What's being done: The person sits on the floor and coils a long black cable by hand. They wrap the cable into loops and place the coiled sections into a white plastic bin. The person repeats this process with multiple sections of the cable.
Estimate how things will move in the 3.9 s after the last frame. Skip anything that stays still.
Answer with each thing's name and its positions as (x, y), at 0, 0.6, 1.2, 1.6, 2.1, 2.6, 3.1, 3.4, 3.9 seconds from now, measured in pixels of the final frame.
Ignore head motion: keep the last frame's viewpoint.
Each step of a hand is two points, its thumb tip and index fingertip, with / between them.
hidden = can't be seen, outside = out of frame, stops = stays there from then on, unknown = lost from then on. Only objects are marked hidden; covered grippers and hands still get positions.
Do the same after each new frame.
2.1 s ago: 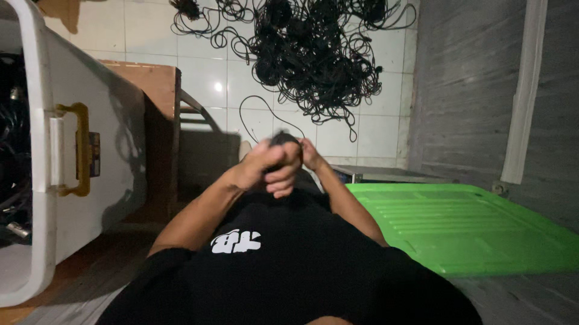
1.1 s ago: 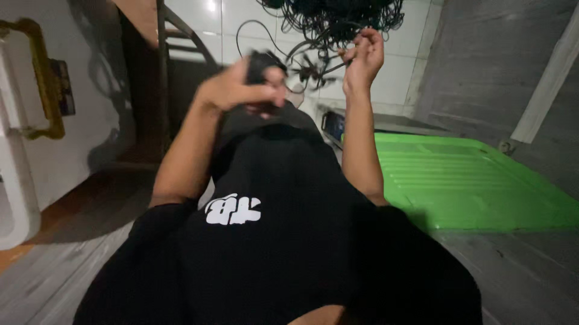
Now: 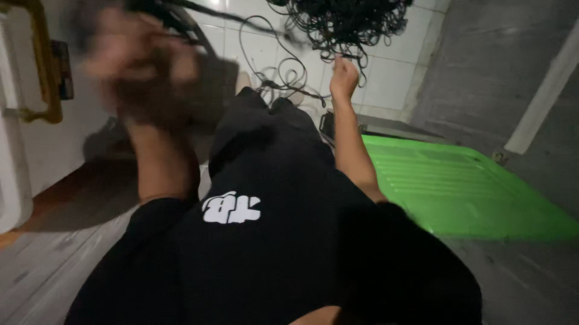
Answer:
long black cable: (136, 18) (259, 37) (210, 2) (305, 86) (304, 91) (304, 92) (301, 86) (285, 88) (305, 94)
left hand: (174, 26)/(184, 23) (269, 39)/(281, 50) (257, 10)/(250, 14) (325, 107)/(312, 107) (312, 113)/(304, 113) (302, 102)/(306, 114) (308, 107)/(306, 114) (296, 102)/(291, 116) (331, 110)/(313, 128)
right hand: (339, 56)/(337, 69) (321, 51)/(313, 48) (280, 110)/(278, 112) (306, 66)/(308, 68) (313, 50)/(308, 72) (307, 63)/(305, 77) (317, 68)/(318, 62) (342, 67)/(347, 66) (292, 89)/(282, 83)

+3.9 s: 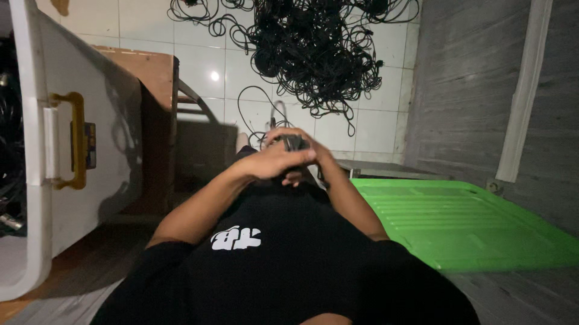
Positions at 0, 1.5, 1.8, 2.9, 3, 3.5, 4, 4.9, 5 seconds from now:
long black cable: (293, 144) (262, 122) (261, 123) (257, 131) (255, 130) (249, 130) (246, 131) (225, 123) (226, 124)
left hand: (314, 153)/(300, 169) (266, 96)/(250, 94) (270, 144)/(274, 146) (267, 152)/(271, 152) (266, 150)/(272, 148) (264, 148)/(266, 148) (259, 146)/(259, 149) (233, 140)/(239, 139) (235, 141)/(235, 142)
right hand: (283, 141)/(274, 137) (312, 128)/(303, 132) (302, 128)/(304, 120) (301, 133)/(299, 129) (309, 131)/(310, 129) (313, 121)/(314, 102) (318, 134)/(321, 105) unknown

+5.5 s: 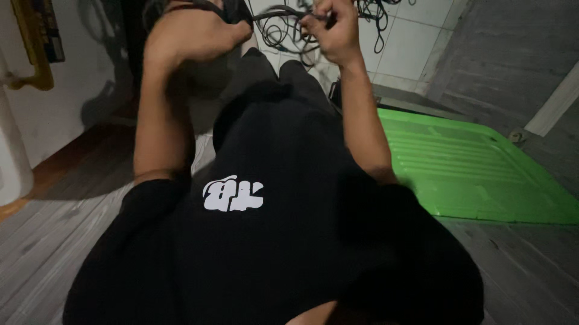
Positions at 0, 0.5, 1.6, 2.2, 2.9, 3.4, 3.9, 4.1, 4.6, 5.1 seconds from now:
long black cable: (239, 13) (264, 29) (296, 42) (280, 34) (280, 53) (279, 44) (293, 1) outside (347, 2) outside
left hand: (245, 27)/(221, 36) (287, 54)/(274, 59) (317, 68)/(315, 52) (303, 60)/(295, 58) (289, 45)/(296, 50) (283, 66)/(256, 65) (298, 30)/(294, 19) outside (364, 14)/outside (373, 8)/(370, 7)
right hand: (305, 24)/(324, 25) (298, 47)/(296, 32) (299, 71)/(314, 16) (302, 50)/(306, 28) (361, 39)/(365, 35) (346, 9)/(348, 28) unknown

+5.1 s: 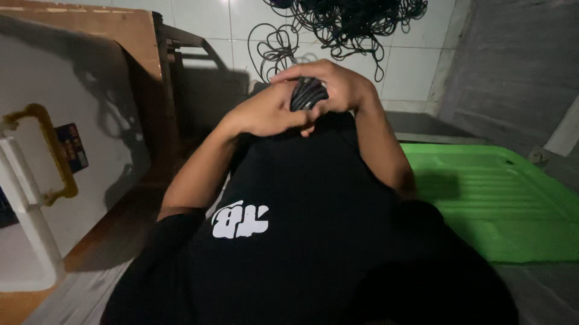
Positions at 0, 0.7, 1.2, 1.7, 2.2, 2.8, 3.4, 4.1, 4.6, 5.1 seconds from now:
long black cable: (308, 94) (272, 93) (272, 86) (379, 92) (322, 108) (294, 101) hidden hidden (266, 99) (272, 114)
left hand: (312, 114)/(313, 109) (282, 113)/(278, 98) (282, 102)/(280, 80) (287, 107)/(296, 98) (293, 90)/(294, 75) (287, 142)/(269, 91) unknown
right hand: (312, 117)/(278, 77) (284, 117)/(268, 74) (284, 99)/(283, 63) (379, 93)/(361, 93) (322, 110)/(333, 97) (310, 93)/(297, 82) (329, 135)/(321, 141) (328, 117)/(328, 122) (296, 123)/(289, 121) (343, 104)/(336, 105)

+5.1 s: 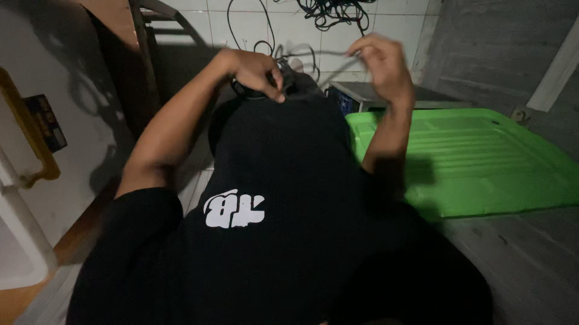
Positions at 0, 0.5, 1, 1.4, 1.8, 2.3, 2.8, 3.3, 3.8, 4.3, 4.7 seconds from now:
long black cable: (273, 77) (276, 29) (233, 18) (261, 33) (236, 44) (249, 52) (262, 33) (269, 51) (207, 18) outside (271, 45)
left hand: (277, 98)/(278, 88) (281, 43)/(280, 39) (137, 13)/(133, 4) (260, 22)/(261, 18) (230, 36)/(232, 42) (235, 36)/(233, 48) (259, 38)/(249, 30) (276, 50)/(274, 33) outside/(168, 2) outside (271, 24)/outside
right hand: (353, 57)/(344, 61) (280, 59)/(282, 59) (421, 27)/(421, 33) (283, 39)/outside (296, 30)/(291, 24) (280, 65)/(270, 46) (281, 58)/(284, 45) (287, 55)/(287, 36) (363, 27)/(360, 23) (495, 36)/(491, 38) (318, 42)/(328, 0)

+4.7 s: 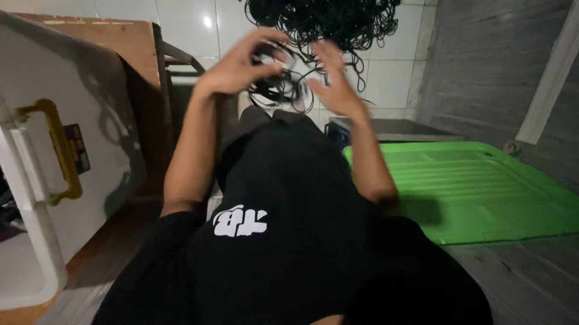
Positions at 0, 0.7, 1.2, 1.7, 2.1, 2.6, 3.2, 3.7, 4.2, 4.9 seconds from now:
long black cable: (276, 83) (294, 84) (289, 98) (283, 81) (278, 96) (273, 90) (268, 89) (283, 83) (278, 85) (267, 88)
left hand: (276, 67)/(282, 40) (288, 86)/(288, 84) (280, 119)/(278, 113) (268, 90)/(265, 85) (264, 116)/(262, 112) (272, 89)/(293, 77) (268, 106)/(280, 75) (273, 91)/(269, 63) (274, 87)/(270, 73) (258, 90)/(238, 61)
right hand: (316, 81)/(324, 49) (347, 62)/(354, 70) (331, 90)/(337, 93) (359, 73)/(363, 64) (459, 48)/(485, 30) (303, 90)/(300, 65) (298, 77)/(301, 74) (324, 71)/(321, 69) (316, 61)/(316, 66) (291, 78)/(291, 75)

